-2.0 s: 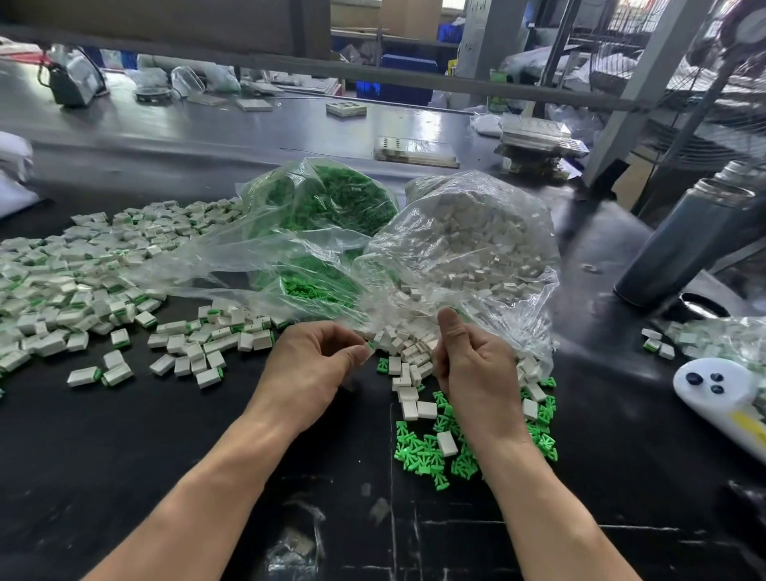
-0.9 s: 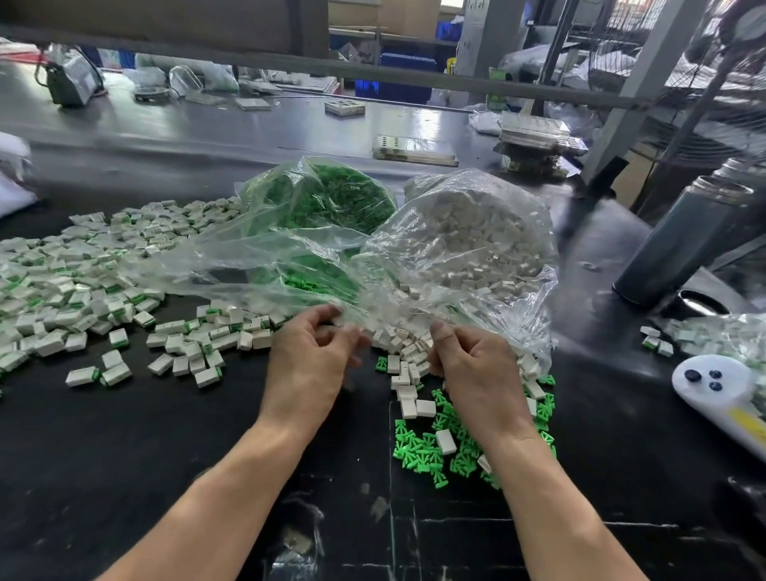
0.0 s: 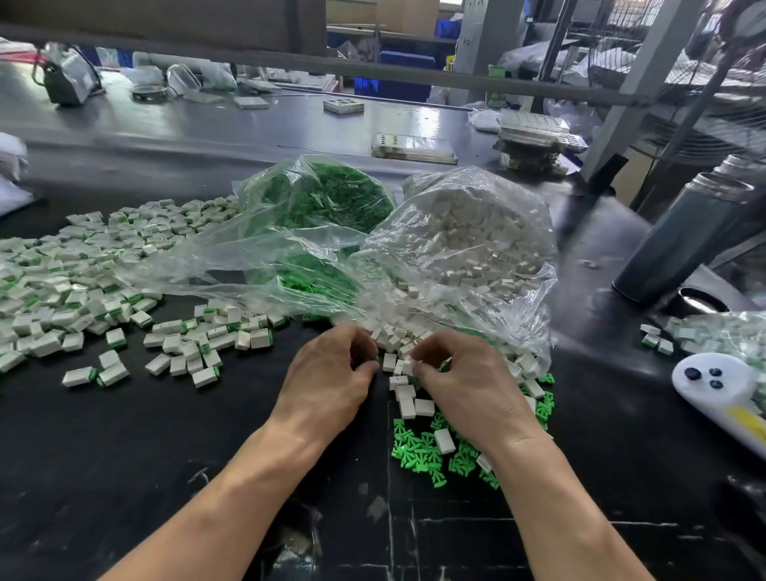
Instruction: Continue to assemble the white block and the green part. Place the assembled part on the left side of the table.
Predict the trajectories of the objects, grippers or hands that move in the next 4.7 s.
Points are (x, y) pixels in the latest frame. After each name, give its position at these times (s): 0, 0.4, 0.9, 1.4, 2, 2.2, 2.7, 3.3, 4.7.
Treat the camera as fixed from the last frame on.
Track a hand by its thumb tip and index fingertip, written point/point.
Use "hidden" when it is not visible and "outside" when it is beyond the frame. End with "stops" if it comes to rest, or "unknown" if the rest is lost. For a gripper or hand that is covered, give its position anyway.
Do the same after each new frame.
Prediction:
small green plastic clip: (388, 349) (391, 343) (391, 338) (403, 326) (398, 337) (397, 340) (399, 337) (399, 346) hidden
left hand: (379, 360)/(375, 353) (389, 343)/(389, 332) (391, 339)/(391, 334) (395, 346)/(395, 337) (387, 335)/(388, 324) (387, 336)/(389, 325) (390, 347)/(397, 320) (388, 353)/(398, 331) (391, 350)/(400, 333)
right hand: (414, 357)/(412, 353) (410, 329)/(413, 329) (393, 344)/(394, 339) (413, 330)/(412, 330) (401, 341)/(405, 342) (401, 342)/(402, 346) (405, 339)/(399, 347) (405, 346)/(404, 359) (407, 342)/(403, 357)

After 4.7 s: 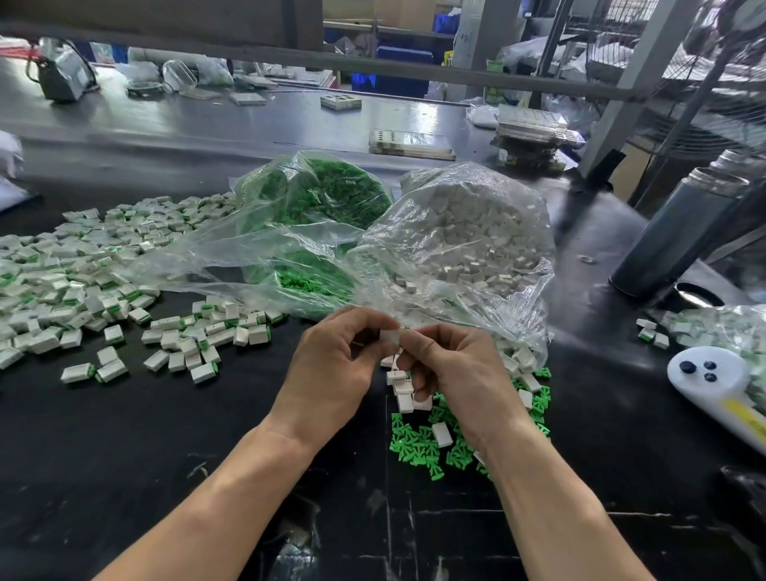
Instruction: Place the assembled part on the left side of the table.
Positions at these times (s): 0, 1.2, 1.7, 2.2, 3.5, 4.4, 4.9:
white plastic block: (389, 337) (391, 331) (404, 333) (405, 335) (404, 338) (387, 324) (387, 337)
left hand: (389, 345)/(398, 328) (396, 335)/(393, 324) (407, 335)/(401, 330) (416, 340)/(411, 337) (416, 339)/(415, 340) (397, 329)/(395, 318) (381, 336)/(380, 331)
right hand: (404, 336)/(401, 351) (414, 315)/(394, 342) (421, 306)/(384, 357) (419, 307)/(378, 347) (419, 319)/(382, 358) (402, 323)/(393, 327) (400, 330)/(396, 342)

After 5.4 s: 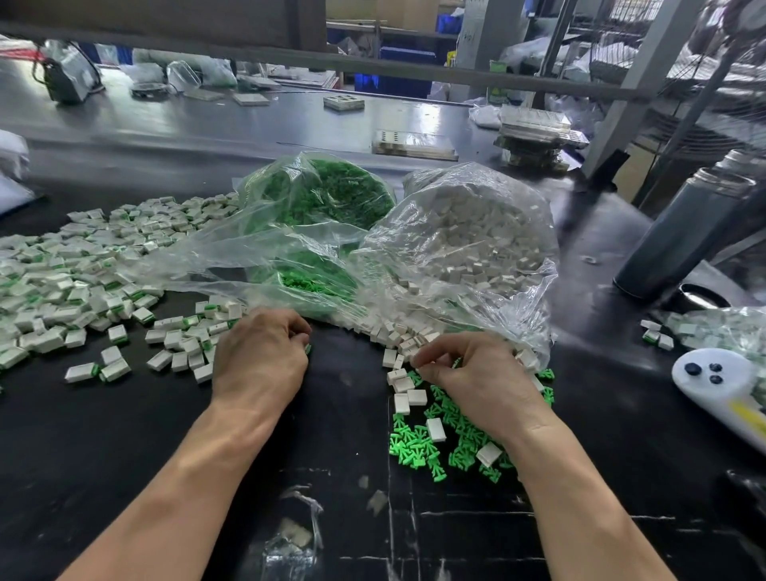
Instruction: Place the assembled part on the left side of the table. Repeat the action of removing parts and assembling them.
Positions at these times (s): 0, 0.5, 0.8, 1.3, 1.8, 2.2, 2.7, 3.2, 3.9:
white plastic block: (396, 376) (396, 376) (396, 376) (396, 376) (392, 366) (389, 358) (396, 341) stops
small green plastic clip: hidden hidden hidden hidden hidden (415, 342) (413, 335) (398, 334) (398, 334)
left hand: (306, 331)/(313, 329) (365, 342)/(370, 333) (353, 346)/(347, 319) (367, 344)/(375, 328) (400, 362)/(391, 366) (393, 350)/(386, 352) (398, 350)/(394, 330) (397, 341)/(394, 327) (398, 340)/(394, 327)
right hand: (422, 364)/(413, 364) (420, 369)/(403, 363) (415, 373)/(402, 363) (404, 371)/(402, 365) (409, 349)/(406, 355) (420, 327)/(413, 338) (418, 327)/(414, 326) (406, 325)/(401, 336) (408, 328)/(399, 337)

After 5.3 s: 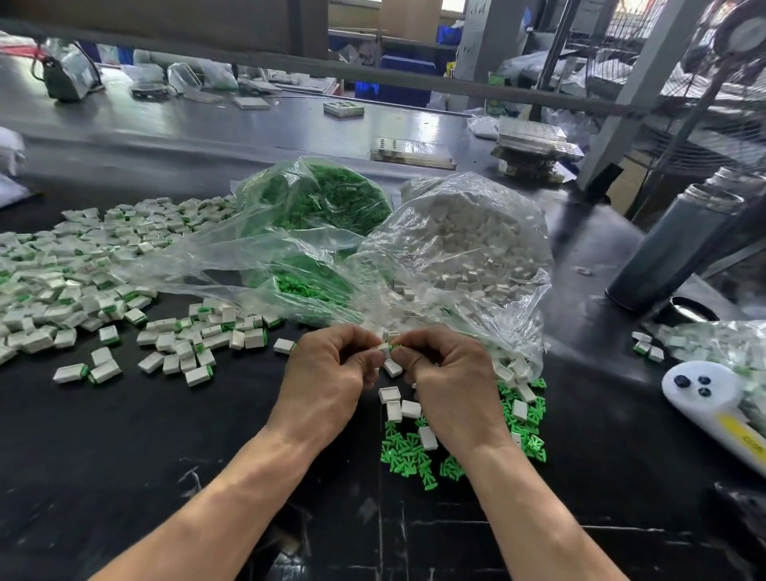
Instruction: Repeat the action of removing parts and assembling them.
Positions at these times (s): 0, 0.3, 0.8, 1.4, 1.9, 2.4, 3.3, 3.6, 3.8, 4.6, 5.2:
white plastic block: (383, 347) (385, 349) (383, 351) (383, 351) (383, 337) (394, 341) (411, 342) (411, 339) (411, 339) hidden hidden
small green plastic clip: (389, 349) (391, 351) (388, 351) (390, 343) (391, 335) (401, 340) (417, 341) (416, 340) (417, 338) hidden hidden
left hand: (380, 352)/(387, 346) (380, 355)/(383, 356) (378, 358)/(385, 354) (377, 356)/(382, 356) (385, 337)/(385, 333) (396, 344)/(394, 339) (414, 345)/(410, 345) stops
right hand: (394, 350)/(388, 343) (395, 354)/(388, 345) (390, 359)/(386, 356) (388, 360)/(383, 355) (395, 331)/(374, 352) (408, 314)/(377, 363) (423, 318)/(372, 345) (422, 324)/(373, 347) (422, 318)/(371, 350) (418, 321)/(371, 350) (418, 327)/(371, 355)

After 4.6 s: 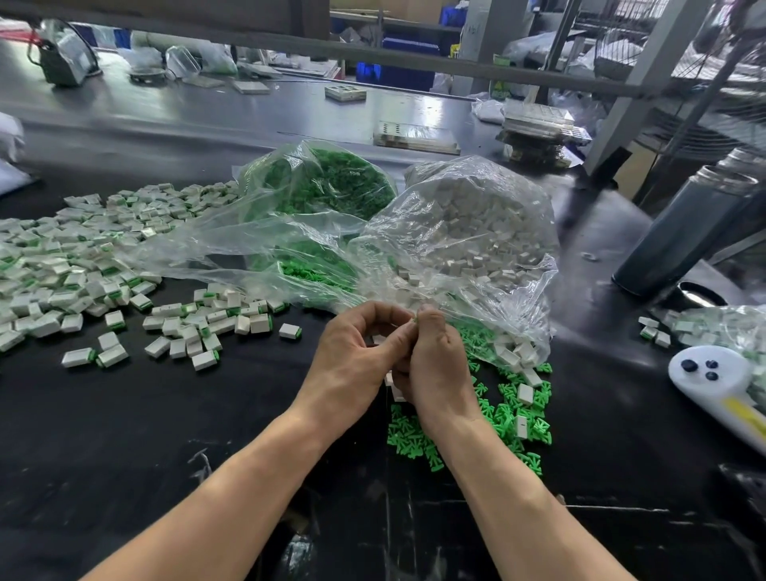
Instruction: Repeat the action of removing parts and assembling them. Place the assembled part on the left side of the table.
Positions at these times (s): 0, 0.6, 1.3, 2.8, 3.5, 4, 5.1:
white plastic block: (393, 378) (393, 378) (393, 378) (393, 378) (389, 369) (382, 339) (387, 321)
left hand: (423, 322)/(418, 321) (418, 325)/(415, 324) (423, 323)/(417, 323) (331, 323)/(334, 314) (399, 370)/(398, 359) (386, 345)/(392, 323) (389, 320)/(384, 317)
right hand: (424, 305)/(376, 334) (424, 311)/(377, 339) (430, 294)/(376, 324) (428, 329)/(420, 331) (423, 370)/(432, 363) (427, 366)/(431, 364) (398, 322)/(400, 313)

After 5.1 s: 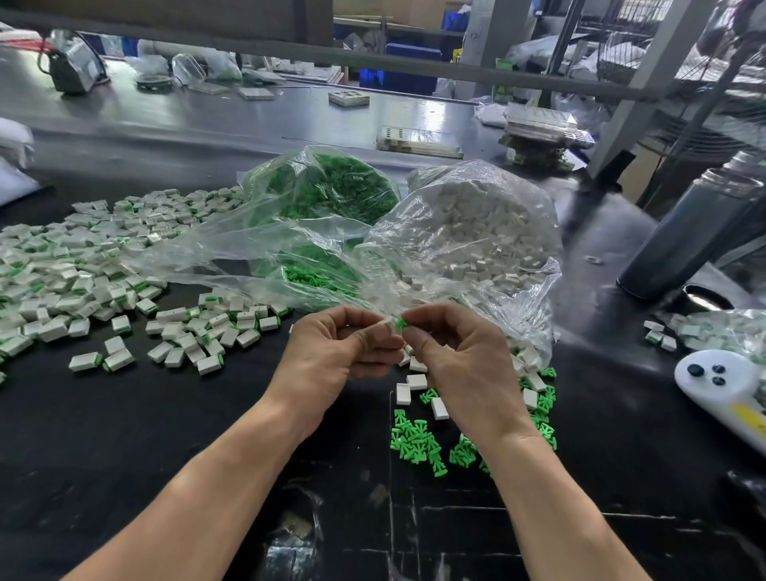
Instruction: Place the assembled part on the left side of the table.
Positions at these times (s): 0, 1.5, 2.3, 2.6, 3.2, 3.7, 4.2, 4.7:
white plastic block: (390, 326) (387, 329) (386, 334) (385, 330) (390, 334) (385, 337) (392, 344) (395, 333)
left hand: (392, 325)/(387, 322) (394, 334)/(393, 328) (391, 342)/(395, 335) (392, 339)/(396, 334) (389, 345)/(405, 320) (385, 344)/(398, 326) (391, 351)/(407, 338) (398, 339)/(403, 329)
right hand: (401, 327)/(403, 317) (403, 336)/(400, 336) (400, 340)/(398, 342) (397, 337)/(394, 338) (404, 334)/(403, 344) (400, 338)/(397, 350) (402, 343)/(401, 355) (406, 330)/(400, 343)

